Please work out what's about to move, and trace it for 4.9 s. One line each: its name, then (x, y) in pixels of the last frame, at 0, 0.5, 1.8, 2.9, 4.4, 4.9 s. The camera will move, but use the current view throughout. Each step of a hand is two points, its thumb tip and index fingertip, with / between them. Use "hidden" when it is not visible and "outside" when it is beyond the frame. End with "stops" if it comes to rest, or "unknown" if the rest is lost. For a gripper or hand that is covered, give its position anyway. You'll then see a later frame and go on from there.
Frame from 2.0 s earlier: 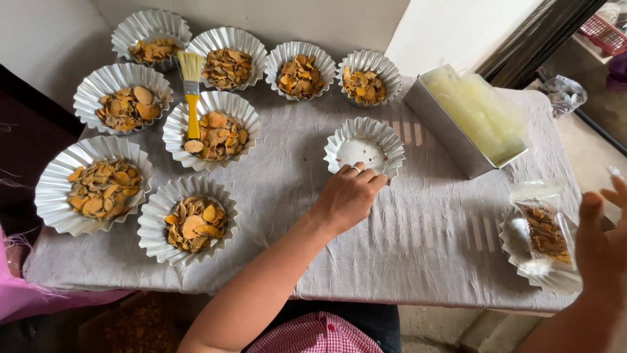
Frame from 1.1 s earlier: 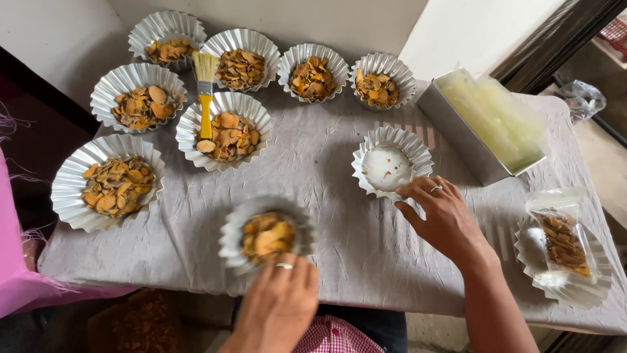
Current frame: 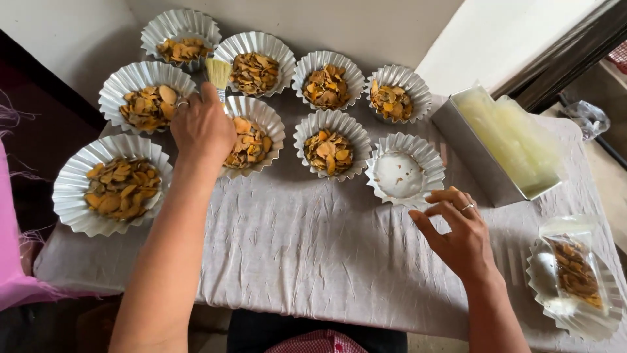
yellow-handled brush: (219, 98) (279, 107) (275, 117) (295, 138) (288, 139) (318, 148)
left hand: (221, 118)/(213, 103) (270, 131)/(273, 121) (306, 113)/(308, 105) (317, 133)/(313, 122) (309, 136)/(312, 122) (332, 144)/(333, 131)
right hand: (414, 213)/(428, 220) (415, 202)/(429, 171) (343, 134)/(344, 133) (338, 154)/(346, 155) (326, 165)/(329, 166) (352, 136)/(354, 128)

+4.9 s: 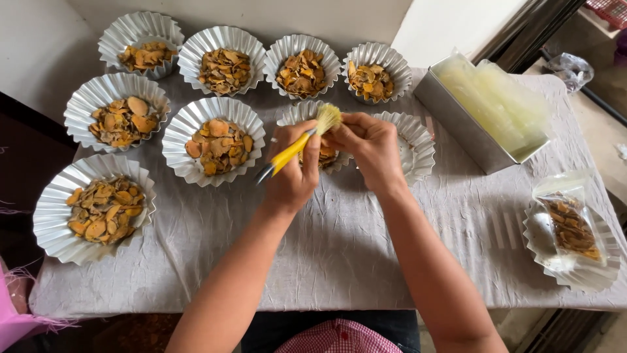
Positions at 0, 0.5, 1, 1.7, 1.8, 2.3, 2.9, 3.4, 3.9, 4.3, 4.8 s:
yellow-handled brush: (298, 145) (271, 134) (264, 141) (270, 144) (268, 141) (275, 139) (262, 138) (262, 137) (255, 139) (258, 143) (270, 140)
left hand: (312, 139)/(312, 125) (291, 127)/(290, 114) (292, 133)/(294, 119) (295, 134)/(293, 120) (292, 131)/(290, 117) (297, 132)/(295, 119) (290, 131)/(294, 122) (289, 127)/(285, 113) (283, 126)/(279, 112) (286, 131)/(285, 121) (292, 128)/(289, 113)
right hand: (332, 127)/(333, 118) (342, 132)/(339, 127) (329, 136)/(330, 134) (380, 139)/(383, 136) (390, 149)/(394, 145) (323, 155)/(332, 150) (344, 119)/(339, 122) (399, 139)/(399, 141) (304, 163)/(303, 154) (321, 133)/(319, 134) (387, 140)/(391, 138)

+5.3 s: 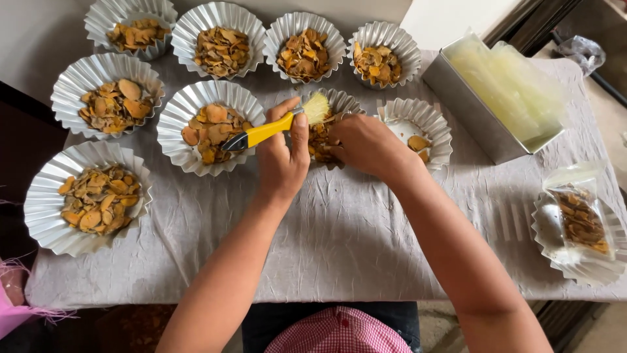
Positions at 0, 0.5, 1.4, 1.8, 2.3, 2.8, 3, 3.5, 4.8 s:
yellow-handled brush: (275, 126) (298, 137) (281, 130) (309, 142) (281, 129) (281, 134) (283, 138) (287, 129) (284, 135)
left hand: (301, 116)/(297, 98) (322, 130)/(321, 112) (306, 118)/(304, 101) (331, 137)/(330, 122) (307, 122)/(306, 106) (306, 121)/(302, 105) (309, 126)/(310, 111) (312, 119)/(308, 105) (313, 126)/(313, 115)
right hand: (332, 151)/(335, 147) (346, 121)/(346, 116) (350, 130)/(351, 125) (363, 116)/(358, 114) (353, 125)/(349, 119) (333, 126)/(335, 123) (342, 111)/(340, 107) (399, 132)/(400, 127) (371, 116)/(369, 109)

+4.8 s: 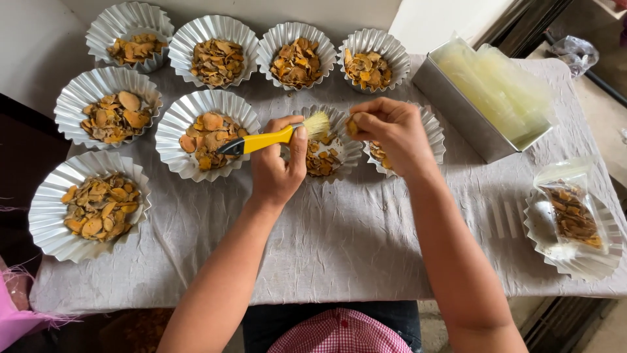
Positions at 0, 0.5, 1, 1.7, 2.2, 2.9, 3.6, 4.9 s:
yellow-handled brush: (274, 138) (262, 133) (261, 134) (275, 144) (272, 133) (267, 142) (270, 138) (270, 136)
left hand: (302, 129)/(302, 119) (290, 124)/(291, 114) (287, 126)/(287, 113) (305, 133)/(308, 123) (296, 121)/(296, 111) (297, 131)/(295, 117) stops
right hand: (359, 118)/(357, 111) (351, 137)/(343, 123) (325, 143)/(323, 128) (347, 124)/(339, 118) (374, 134)/(381, 119) (328, 137)/(328, 123) (370, 134)/(366, 121) (376, 126)/(376, 117)

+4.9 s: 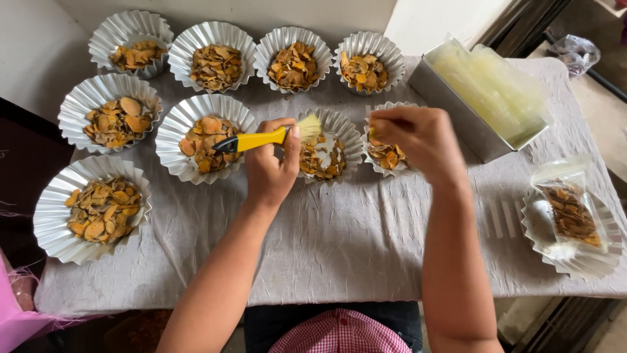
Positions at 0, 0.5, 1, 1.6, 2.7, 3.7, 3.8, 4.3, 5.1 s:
yellow-handled brush: (267, 138) (268, 136) (256, 142) (281, 151) (277, 139) (262, 139) (267, 138) (261, 137) (258, 144)
left hand: (294, 129)/(294, 123) (294, 127)/(291, 119) (286, 127)/(285, 117) (312, 145)/(313, 141) (301, 133)/(297, 126) (292, 131)/(292, 125) (295, 131)/(294, 125) (288, 126)/(286, 118) (293, 135)/(295, 129)
right hand: (371, 128)/(372, 119) (316, 165)/(312, 146) (324, 141)/(319, 132) (334, 120)/(333, 116) (331, 167)/(330, 163) (389, 125)/(391, 110) (399, 135)/(403, 120) (310, 171)/(307, 150) (329, 129)/(330, 124)

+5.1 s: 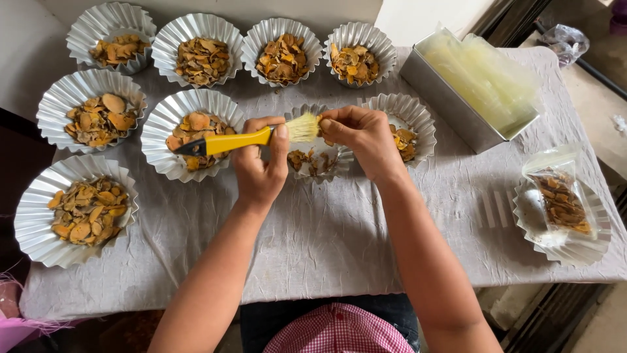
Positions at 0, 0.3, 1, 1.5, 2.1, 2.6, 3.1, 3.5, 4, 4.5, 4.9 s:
yellow-handled brush: (248, 139) (250, 134) (249, 131) (250, 141) (266, 137) (299, 146) (294, 144) (250, 129) (239, 127) (239, 130) (263, 135)
left hand: (283, 129)/(285, 123) (281, 127)/(282, 121) (276, 121)/(273, 114) (278, 127)/(279, 119) (294, 132)/(294, 129) (320, 148)/(313, 144) (306, 150)/(302, 149) (276, 120)/(274, 113) (265, 116)/(265, 112) (267, 122)/(275, 120) (291, 132)/(291, 134)
right hand: (320, 122)/(322, 117) (368, 119)/(371, 110) (295, 169)/(294, 154) (319, 133)/(317, 122) (376, 128)/(376, 117) (346, 145)/(346, 133) (348, 143)/(346, 133) (314, 161)/(316, 154) (289, 164)/(287, 155) (312, 132)/(313, 125) (344, 139)/(343, 128)

